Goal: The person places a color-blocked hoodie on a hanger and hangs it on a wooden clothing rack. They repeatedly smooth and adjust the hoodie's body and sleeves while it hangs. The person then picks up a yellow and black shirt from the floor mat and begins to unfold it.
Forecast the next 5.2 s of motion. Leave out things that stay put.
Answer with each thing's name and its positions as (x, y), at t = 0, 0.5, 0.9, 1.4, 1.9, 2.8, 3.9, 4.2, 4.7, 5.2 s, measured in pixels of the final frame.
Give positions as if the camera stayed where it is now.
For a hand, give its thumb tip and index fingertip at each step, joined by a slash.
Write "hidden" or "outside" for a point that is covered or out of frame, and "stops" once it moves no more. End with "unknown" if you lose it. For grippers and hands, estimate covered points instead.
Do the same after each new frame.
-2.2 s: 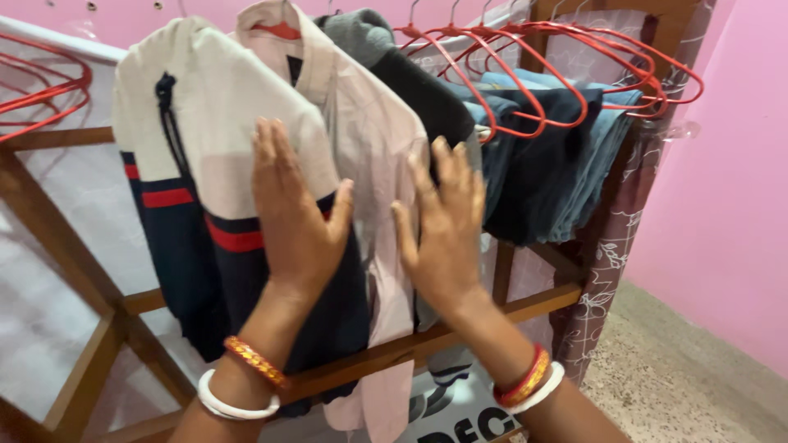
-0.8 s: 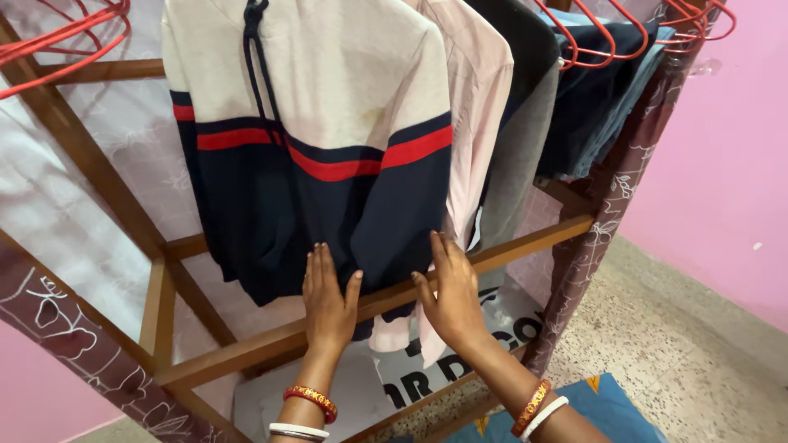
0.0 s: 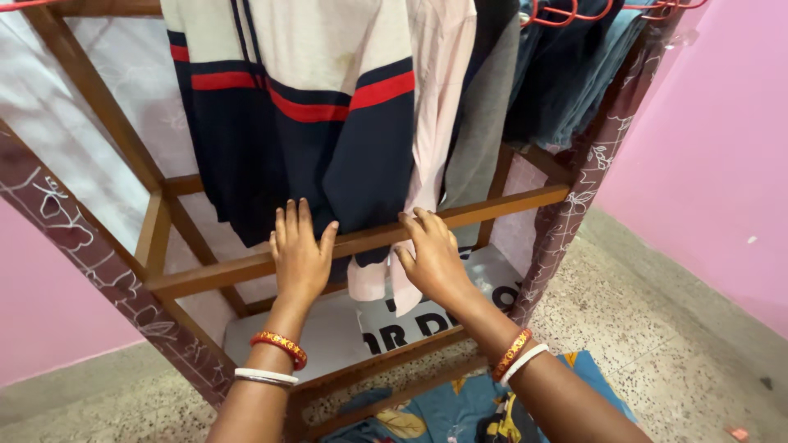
left hand: (335, 224)/(302, 200) (393, 281)/(357, 253) (409, 306)/(374, 278) (402, 313)/(370, 285) (415, 330)/(388, 304) (496, 382)/(469, 361) (481, 407)/(461, 391) (479, 411)/(460, 395) (493, 400)/(477, 382) (504, 411)/(490, 389)
right hand: (399, 249)/(404, 212) (465, 305)/(466, 264) (470, 322)/(471, 284) (452, 330)/(453, 296) (463, 346)/(463, 314) (530, 389)/(528, 360) (502, 413)/(500, 393) (498, 417)/(497, 398) (502, 412)/(502, 394) (513, 419)/(515, 403)

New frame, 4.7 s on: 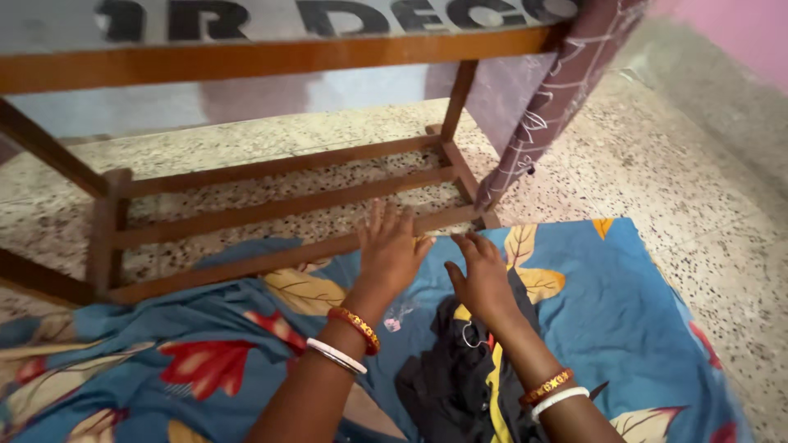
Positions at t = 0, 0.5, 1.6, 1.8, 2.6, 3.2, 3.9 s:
yellow and black shirt with red hanger: (465, 381) (465, 381) (484, 401) (497, 412) outside hidden hidden
left hand: (434, 239)/(409, 205) (454, 264)/(435, 226) (466, 274)/(448, 235) (473, 275)/(456, 232) (461, 285)/(460, 221) (469, 263)/(454, 244) (455, 246)/(438, 227)
right hand: (449, 265)/(455, 233) (470, 283)/(480, 256) (472, 333)/(474, 335) (499, 311)/(502, 308) (526, 279)/(513, 273) (589, 282)/(573, 266) (582, 313)/(589, 306)

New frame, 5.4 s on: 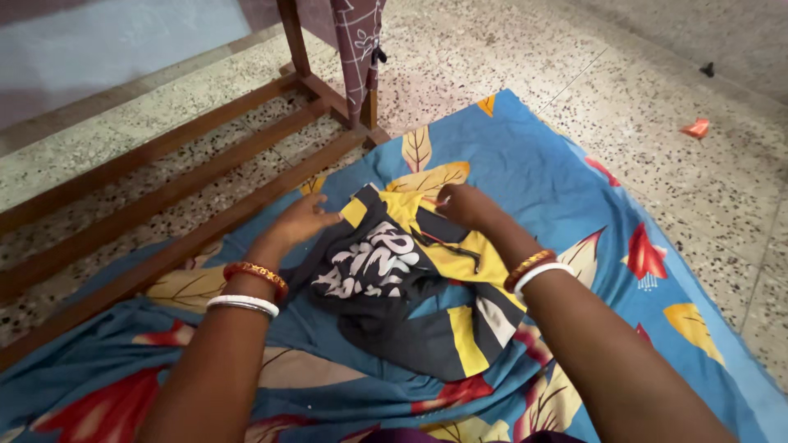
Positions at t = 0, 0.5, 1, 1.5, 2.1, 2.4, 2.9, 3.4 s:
yellow and black shirt with red hanger: (409, 273) (402, 270) (407, 271) (392, 274) (393, 274) (393, 270) (395, 268) (392, 255)
left hand: (338, 218)/(323, 198) (329, 269)/(312, 249) (312, 267)/(312, 263) (305, 239)/(301, 227) (312, 226)/(306, 205) (339, 255)/(336, 242) (341, 273)/(343, 275) (307, 206)/(304, 205)
right hand: (436, 210)/(440, 199) (389, 270)/(373, 231) (377, 260)/(368, 251) (398, 241)/(391, 234) (411, 226)/(407, 218) (408, 278)/(413, 262) (393, 284)/(391, 272) (416, 225)/(411, 220)

